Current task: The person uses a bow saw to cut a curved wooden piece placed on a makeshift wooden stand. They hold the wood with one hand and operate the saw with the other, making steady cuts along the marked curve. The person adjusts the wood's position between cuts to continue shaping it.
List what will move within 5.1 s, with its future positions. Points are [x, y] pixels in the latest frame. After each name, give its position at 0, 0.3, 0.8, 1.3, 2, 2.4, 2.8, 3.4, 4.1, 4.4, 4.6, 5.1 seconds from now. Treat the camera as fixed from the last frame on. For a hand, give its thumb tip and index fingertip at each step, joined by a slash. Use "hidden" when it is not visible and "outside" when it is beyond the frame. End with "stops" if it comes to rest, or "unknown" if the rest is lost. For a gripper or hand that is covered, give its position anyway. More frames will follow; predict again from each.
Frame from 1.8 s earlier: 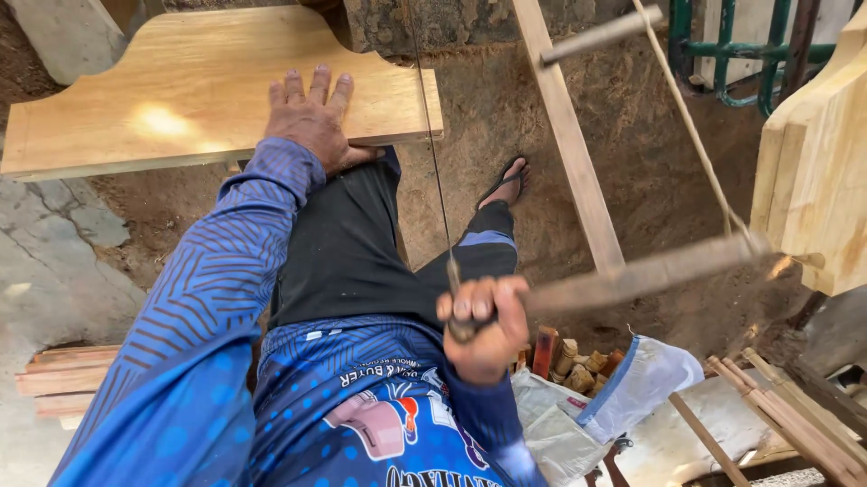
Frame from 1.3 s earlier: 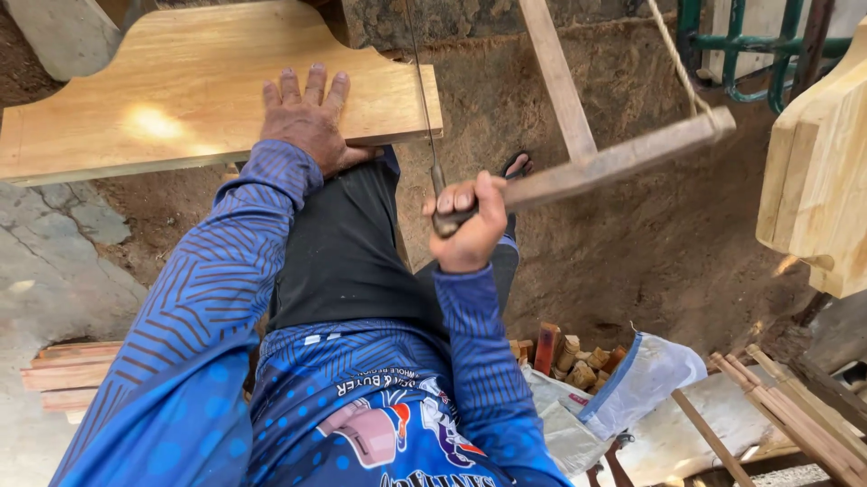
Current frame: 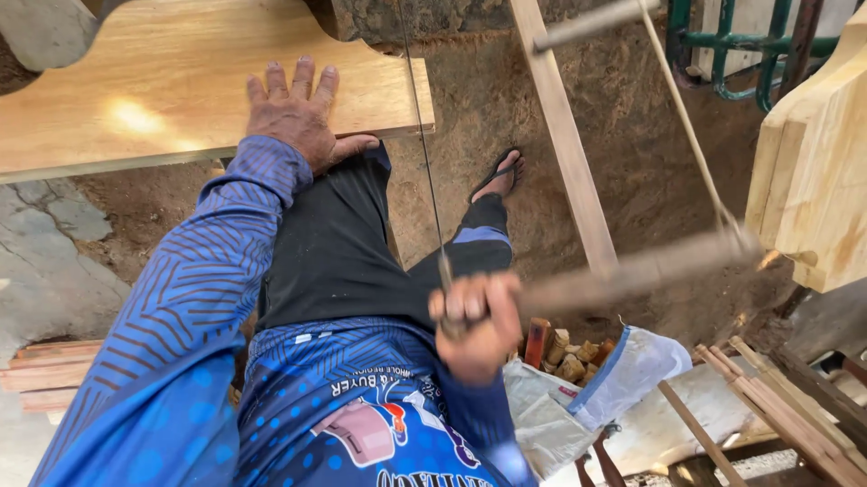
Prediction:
curved light wooden board: [203, 84] [201, 88] [203, 89] [202, 90] [204, 79] [207, 96] stops
wooden bow saw: [562, 122] [549, 107] [555, 119] [558, 130] [563, 122] [550, 92] [568, 144] [562, 93] [560, 94] [570, 139] [557, 89] [552, 98]
left hand: [377, 148]/[327, 70] [376, 149]/[328, 73] [374, 146]/[324, 71] [374, 148]/[325, 71] [373, 151]/[327, 70] [367, 160]/[327, 72] [366, 156]/[328, 72] [365, 159]/[329, 78] [363, 159]/[329, 79] [365, 163]/[330, 81] [364, 158]/[329, 80] [375, 168]/[330, 83]
right hand: [502, 280]/[493, 297] [492, 238]/[485, 257] [499, 270]/[490, 286] [499, 294]/[492, 305] [491, 278]/[487, 288] [468, 167]/[467, 182] [487, 331]/[500, 342] [460, 182]/[473, 196] [464, 195]/[478, 207] [486, 304]/[498, 320] [459, 180]/[470, 196] [459, 190]/[471, 206]

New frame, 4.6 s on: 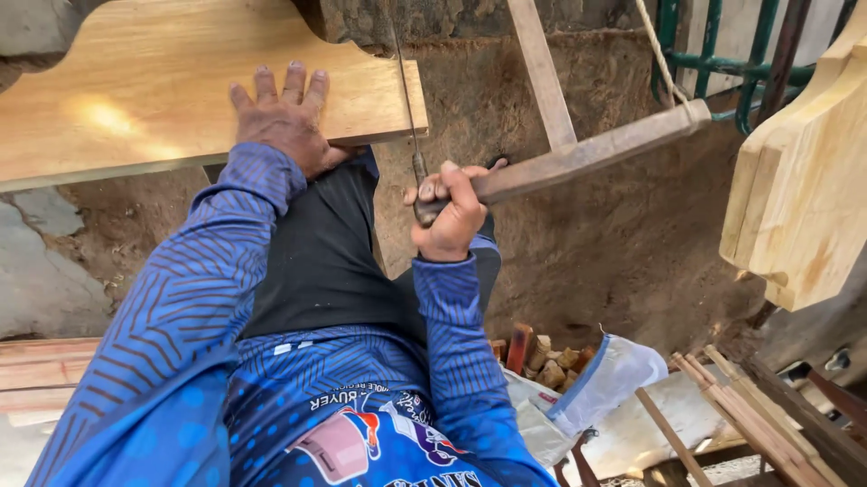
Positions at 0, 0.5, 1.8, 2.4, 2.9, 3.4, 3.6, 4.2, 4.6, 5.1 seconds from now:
wooden bow saw: [547, 88] [543, 97] [539, 92] [550, 117] [541, 137] [535, 79] [543, 80] [543, 118] [550, 151] [547, 123]
left hand: [351, 151]/[316, 69] [362, 161]/[317, 73] [360, 155]/[313, 69] [353, 152]/[309, 64] [354, 151]/[309, 64] [265, 162]/[279, 82] [261, 151]/[274, 79] [257, 137]/[273, 78] stops
right hand: [448, 177]/[458, 192] [447, 186]/[459, 203] [448, 191]/[462, 205] [463, 282]/[474, 294] [461, 314]/[473, 325] [433, 167]/[448, 174] [441, 166]/[458, 171] [466, 278]/[475, 296] [475, 338]/[484, 348] [462, 287]/[473, 302]

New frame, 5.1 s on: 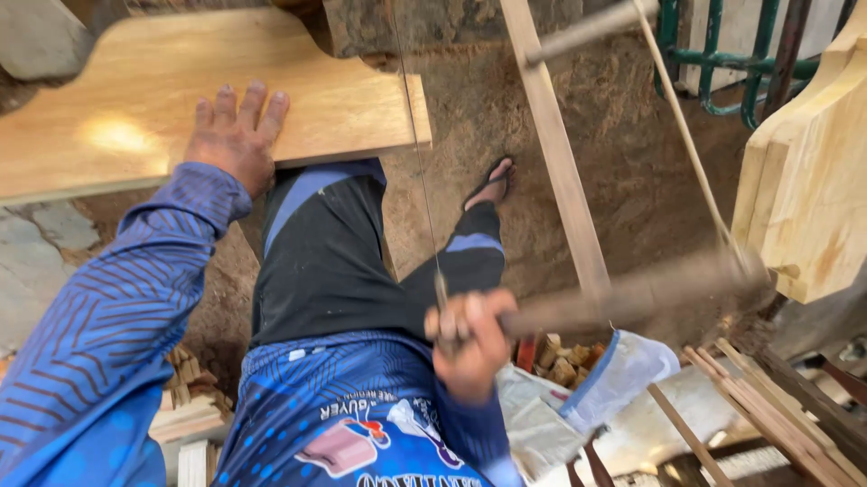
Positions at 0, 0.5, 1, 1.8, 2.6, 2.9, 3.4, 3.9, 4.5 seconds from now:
curved light wooden board: [196, 101] [197, 105] [194, 109] [189, 114] [192, 99] [191, 100] [189, 109] [175, 73] [174, 78]
wooden bow saw: [554, 142] [545, 103] [542, 90] [533, 83] [546, 94] [564, 163] [559, 174] [563, 138] [552, 119]
left hand: [267, 154]/[281, 98] [267, 146]/[281, 95] [269, 152]/[282, 98] [276, 181]/[278, 97] [277, 171]/[279, 92] [280, 173]/[279, 91] [279, 170]/[274, 85] [274, 172]/[272, 84] [273, 164]/[272, 85]
right hand: [474, 300]/[485, 315] [457, 203]/[469, 215] [459, 184]/[467, 203] [441, 169]/[454, 165] [496, 178]/[465, 201] [531, 345]/[505, 365] [530, 351]/[501, 365] [518, 319]/[493, 327] [503, 281]/[482, 296]

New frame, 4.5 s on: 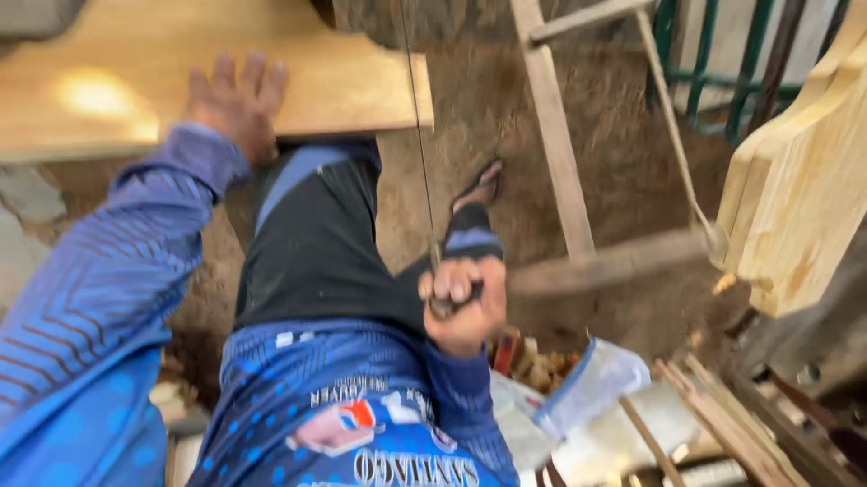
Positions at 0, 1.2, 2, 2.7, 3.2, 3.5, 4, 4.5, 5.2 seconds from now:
curved light wooden board: [186, 68] [193, 90] [193, 99] [192, 72] [184, 73] [188, 88] [184, 80] [183, 65] [171, 45]
wooden bow saw: [554, 129] [544, 121] [554, 168] [552, 119] [555, 123] [540, 83] [543, 86] [555, 107] [554, 92]
left hand: [276, 159]/[282, 82] [271, 151]/[280, 78] [277, 169]/[282, 88] [276, 160]/[284, 89] [271, 159]/[277, 79] [269, 149]/[274, 82] [272, 149]/[279, 76] [272, 155]/[277, 67] [263, 144]/[269, 59]
right hand: [501, 281]/[479, 295] [497, 247]/[472, 257] [515, 348]/[489, 362] [506, 259]/[482, 284] [502, 279]/[477, 303] [485, 174]/[457, 195] [494, 196]/[467, 220] [499, 240]/[476, 261] [503, 206]/[471, 215]

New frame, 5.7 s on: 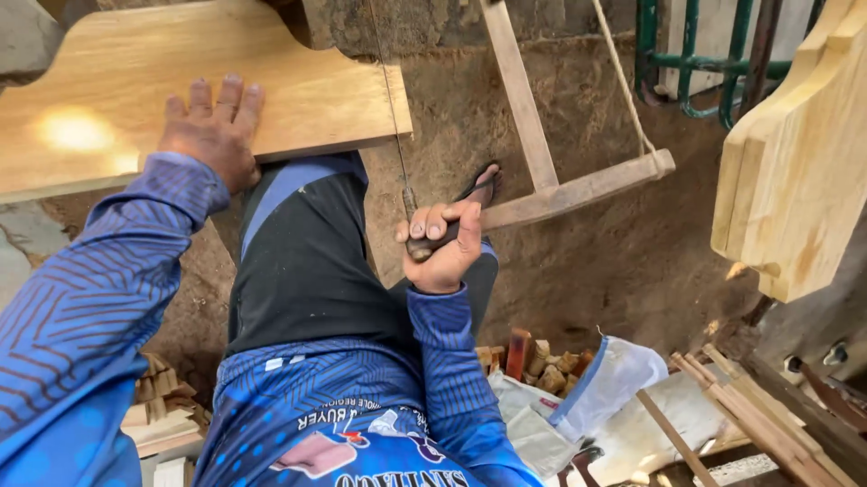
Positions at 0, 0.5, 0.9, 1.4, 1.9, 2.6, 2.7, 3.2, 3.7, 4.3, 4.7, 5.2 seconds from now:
curved light wooden board: [173, 97] [173, 96] [182, 90] [185, 99] [179, 97] [178, 93] [167, 95] [169, 53] [185, 29] [246, 37] [223, 103] outside
wooden bow saw: [523, 106] [526, 112] [536, 124] [533, 141] [534, 143] [595, 160] [580, 183] [516, 197] [485, 186] [496, 176] [501, 167] [510, 149]
left hand: [259, 168]/[256, 87] [259, 168]/[257, 87] [262, 177]/[260, 95] [256, 178]/[256, 95] [253, 176]/[252, 91] [243, 158]/[254, 74] [234, 132]/[258, 66] [225, 74]/[239, 28] [302, 59]/[318, 15] [200, 89]/[198, 47] [141, 187]/[129, 127] outside
right hand: [483, 218]/[454, 227] [493, 241]/[461, 250] [487, 253]/[463, 268] [496, 292]/[468, 304] [499, 293]/[469, 305] [542, 293]/[535, 303] [533, 310]/[531, 321] [479, 269]/[486, 279] [468, 277]/[474, 245] [473, 254]/[473, 220] [490, 238]/[502, 199] [482, 195]/[511, 165]

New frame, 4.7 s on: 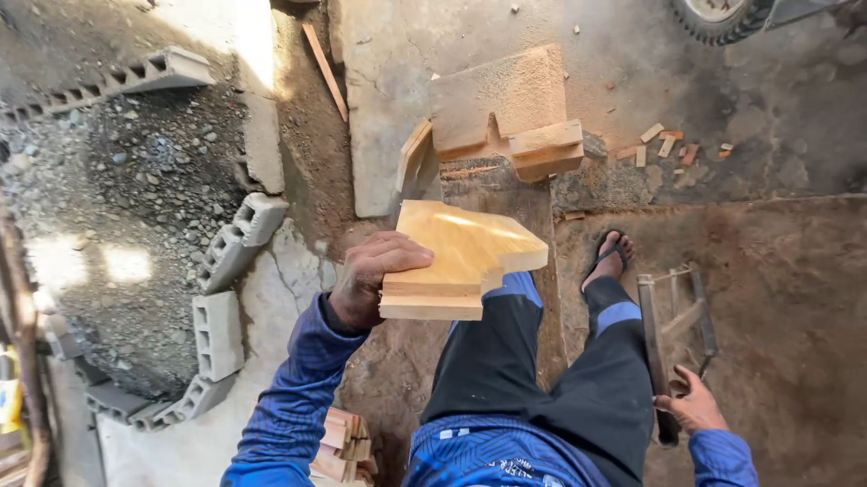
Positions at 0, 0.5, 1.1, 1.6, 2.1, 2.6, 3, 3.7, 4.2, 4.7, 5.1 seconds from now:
curved light wooden board: [458, 253] [377, 268] [413, 268] [453, 248] [462, 236] [471, 225] [466, 226] [441, 212] [438, 217] [442, 224] [440, 232]
wooden bow saw: [677, 331] [675, 313] [642, 330] [642, 330] [642, 330] [672, 351] [679, 351] [705, 219] [700, 204] [700, 202] [716, 200]
left hand: [417, 282]/[423, 258] [305, 302]/[315, 253] [279, 227]/[290, 219] [340, 245]/[371, 226] [490, 301]/[492, 249] [475, 262]/[493, 235] [471, 261]/[487, 230] [473, 244]/[482, 222] [467, 246]/[475, 225] [457, 254]/[466, 228] [562, 247]/[566, 198]
right hand: [657, 402]/[678, 365] [642, 350]/[680, 329] [561, 266]/[556, 241] [522, 263]/[559, 256] [536, 278]/[574, 268] [646, 426]/[660, 422] [663, 419]/[678, 423] [638, 410]/[644, 416] [617, 398]/[631, 400] [635, 368]/[646, 367] [651, 358]/[659, 357]

